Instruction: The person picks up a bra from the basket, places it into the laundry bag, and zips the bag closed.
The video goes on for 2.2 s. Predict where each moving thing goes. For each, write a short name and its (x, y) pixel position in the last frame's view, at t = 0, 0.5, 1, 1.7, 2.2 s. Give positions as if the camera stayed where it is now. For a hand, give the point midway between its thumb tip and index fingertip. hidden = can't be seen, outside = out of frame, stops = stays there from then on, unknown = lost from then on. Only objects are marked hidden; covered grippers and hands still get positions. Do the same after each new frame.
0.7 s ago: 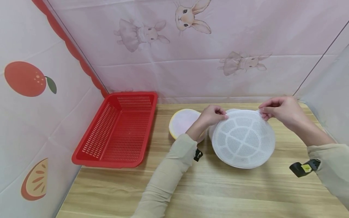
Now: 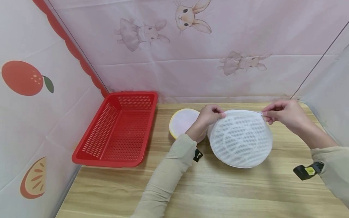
white round mesh laundry bag: (240, 139) (240, 139) (241, 136) (243, 130) (242, 129)
left hand: (222, 115) (221, 115) (217, 119) (213, 125) (212, 125)
right hand: (261, 113) (262, 114) (261, 112) (263, 116) (263, 123)

